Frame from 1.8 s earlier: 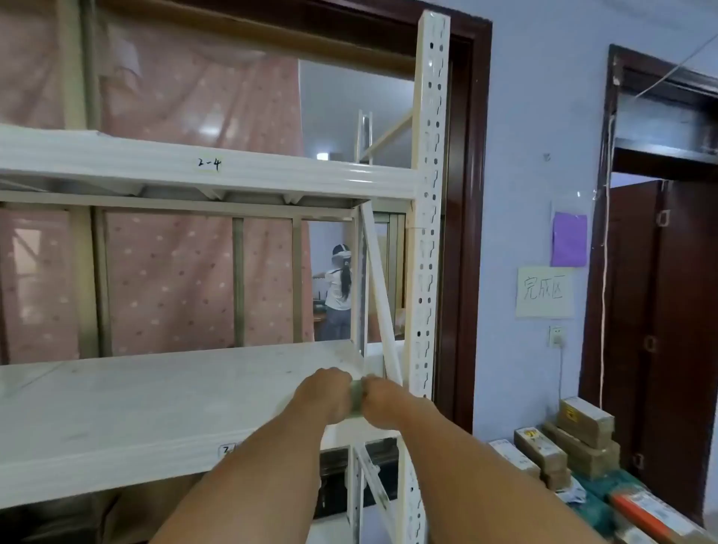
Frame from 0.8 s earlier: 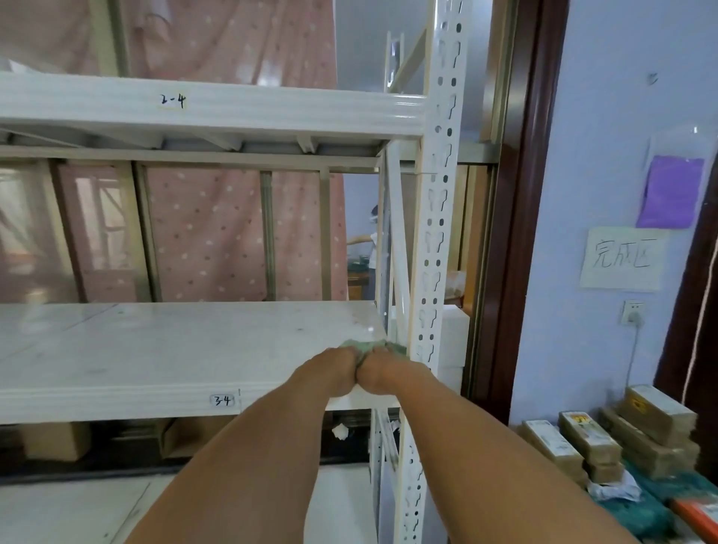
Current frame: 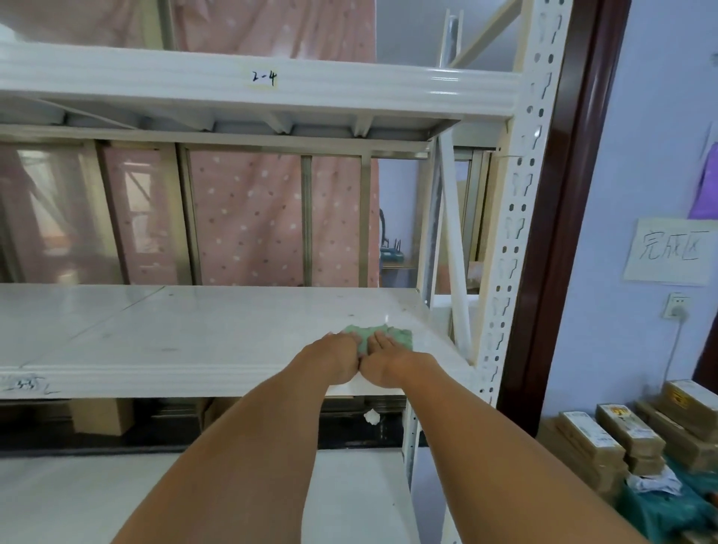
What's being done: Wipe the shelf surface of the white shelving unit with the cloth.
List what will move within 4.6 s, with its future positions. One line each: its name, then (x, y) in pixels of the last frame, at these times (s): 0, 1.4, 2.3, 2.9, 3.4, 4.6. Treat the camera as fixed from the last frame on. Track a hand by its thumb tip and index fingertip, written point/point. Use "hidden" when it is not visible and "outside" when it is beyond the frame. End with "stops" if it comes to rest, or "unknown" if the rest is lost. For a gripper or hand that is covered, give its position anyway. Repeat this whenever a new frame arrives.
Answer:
green cloth: (375, 338) (140, 341) (19, 341) outside outside outside
left hand: (353, 352)/(353, 336) (112, 358)/(127, 352) outside/(1, 349) outside outside outside
right hand: (361, 353)/(372, 331) (110, 363)/(142, 333) outside/(25, 335) outside outside outside

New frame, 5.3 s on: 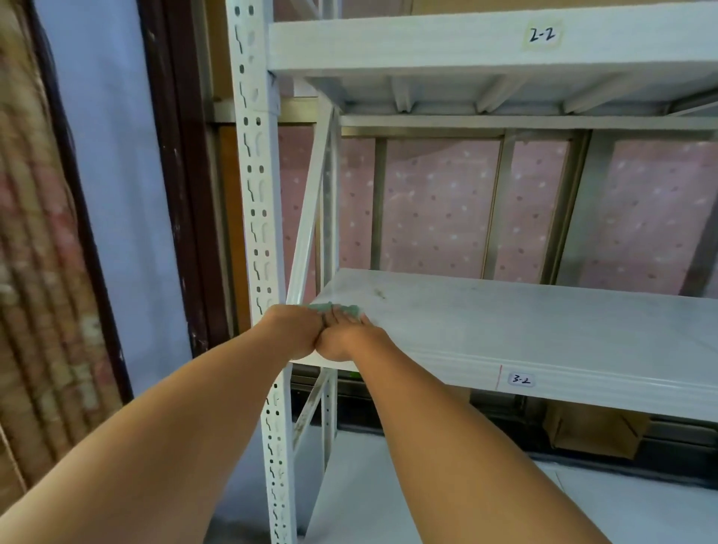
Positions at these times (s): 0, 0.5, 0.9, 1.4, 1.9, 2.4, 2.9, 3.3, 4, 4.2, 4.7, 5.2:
green cloth: (333, 311) (327, 303) (327, 297) (331, 292) (332, 287) (343, 292) (346, 291) (385, 292) (509, 300) (518, 299) (582, 305) (696, 320)
right hand: (319, 334)/(326, 305) (307, 332)/(307, 313) (324, 344)/(312, 342) (321, 318)/(321, 305) (337, 313)/(337, 300) (339, 308)/(340, 285) (342, 308)/(350, 285) (381, 311)/(387, 289) (521, 326)/(514, 307) (547, 323)/(534, 293) (599, 331)/(581, 314) outside/(701, 330)

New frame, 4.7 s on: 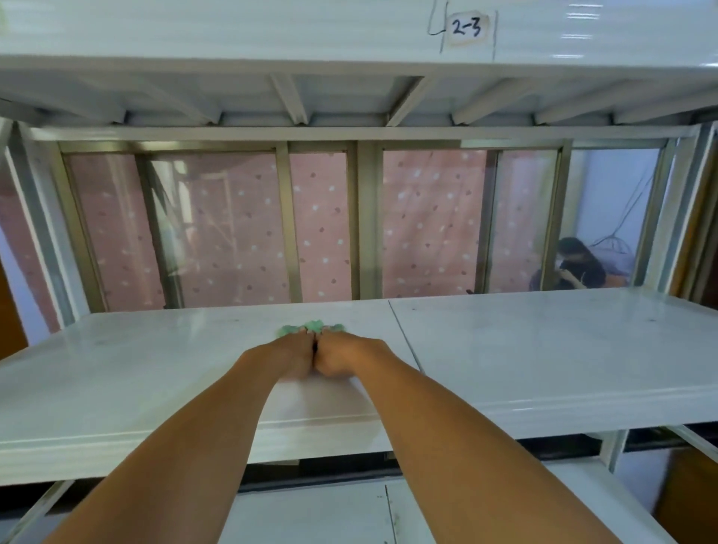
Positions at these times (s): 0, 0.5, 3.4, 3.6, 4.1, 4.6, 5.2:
green cloth: (312, 329) (415, 328) (695, 292) (689, 293) (665, 295) (633, 297) (569, 298)
left hand: (307, 348)/(311, 323) (409, 350)/(410, 332) (691, 307)/(681, 306) (685, 302)/(672, 303) (662, 306)/(648, 298) (635, 305)/(614, 300) (574, 306)/(558, 301)
right hand: (320, 357)/(318, 337) (430, 353)/(423, 336) (708, 307)/(694, 305) (705, 305)/(682, 301) (684, 307)/(671, 310) (654, 306)/(637, 304) (577, 312)/(563, 298)

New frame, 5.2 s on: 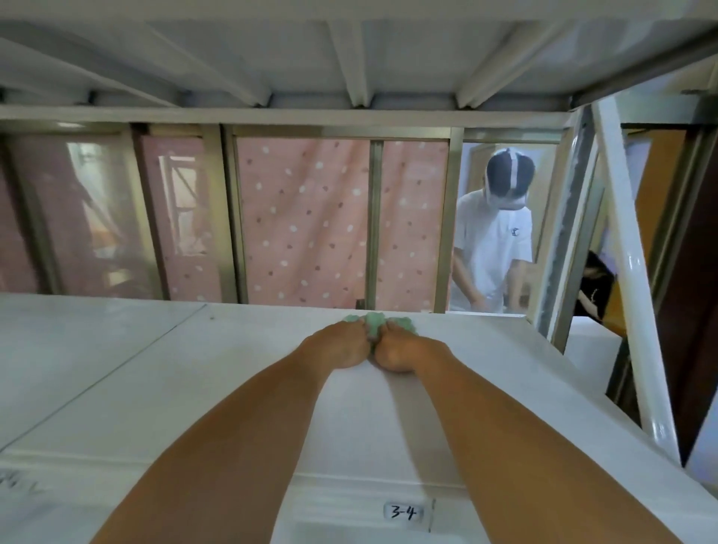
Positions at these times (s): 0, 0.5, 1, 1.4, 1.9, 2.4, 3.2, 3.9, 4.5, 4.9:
green cloth: (376, 324) (292, 320) (193, 320) (149, 317) (87, 308) (24, 304) outside outside outside outside
left hand: (369, 335)/(371, 326) (280, 329)/(288, 319) (176, 336)/(187, 324) (127, 334)/(143, 318) (63, 315)/(85, 309) outside/(21, 305) outside outside outside outside
right hand: (369, 344)/(379, 324) (282, 340)/(299, 317) (173, 338)/(195, 318) (137, 338)/(164, 320) (79, 323)/(107, 307) (18, 321)/(51, 303) outside outside outside outside

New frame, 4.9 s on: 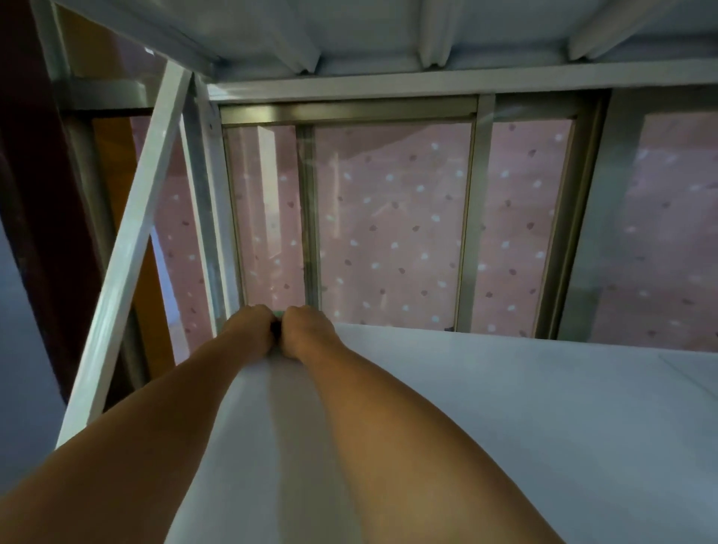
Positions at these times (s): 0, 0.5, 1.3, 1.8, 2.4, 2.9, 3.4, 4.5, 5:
green cloth: (277, 320) (350, 327) (516, 348) (632, 356) (676, 356) outside outside outside outside
left hand: (266, 331)/(270, 338) (340, 327)/(337, 336) (505, 350)/(499, 350) (620, 357)/(606, 357) (660, 362)/(648, 361) outside outside outside outside
right hand: (288, 328)/(290, 325) (361, 331)/(362, 325) (522, 351)/(521, 353) (641, 362)/(631, 364) (678, 364)/(668, 364) outside outside outside outside

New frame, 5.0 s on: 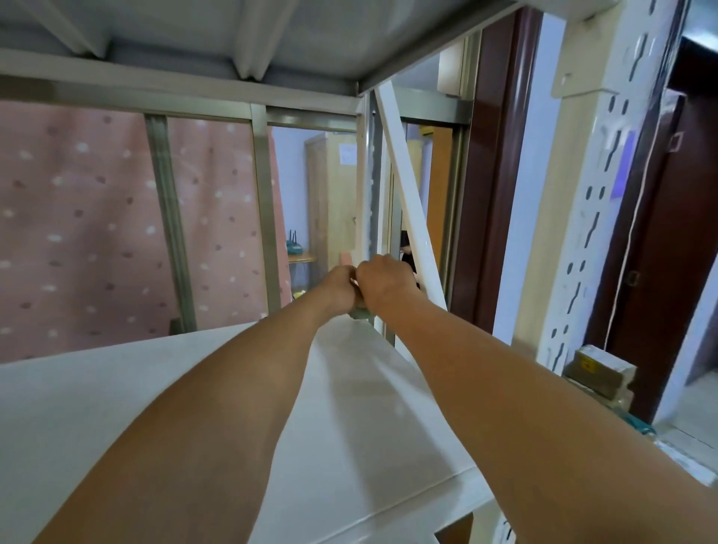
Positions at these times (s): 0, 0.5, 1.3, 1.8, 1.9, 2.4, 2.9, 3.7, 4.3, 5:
green cloth: (360, 308) (346, 322) (329, 306) (333, 308) (333, 308) (330, 305) (354, 344) (419, 460) (340, 476) (285, 356)
left hand: (352, 285)/(368, 289) (342, 317)/(342, 305) (319, 297)/(322, 300) (328, 308)/(326, 315) (332, 309)/(330, 317) (323, 302)/(322, 306) (352, 348)/(348, 349) (400, 462)/(395, 454) (296, 487)/(308, 475) (260, 356)/(266, 353)
right hand: (372, 291)/(370, 280) (365, 301)/(368, 305) (341, 292)/(339, 290) (344, 300)/(343, 297) (342, 296)/(340, 296) (336, 290)/(335, 291) (366, 330)/(363, 328) (440, 448)/(427, 445) (371, 463)/(363, 448) (300, 348)/(294, 347)

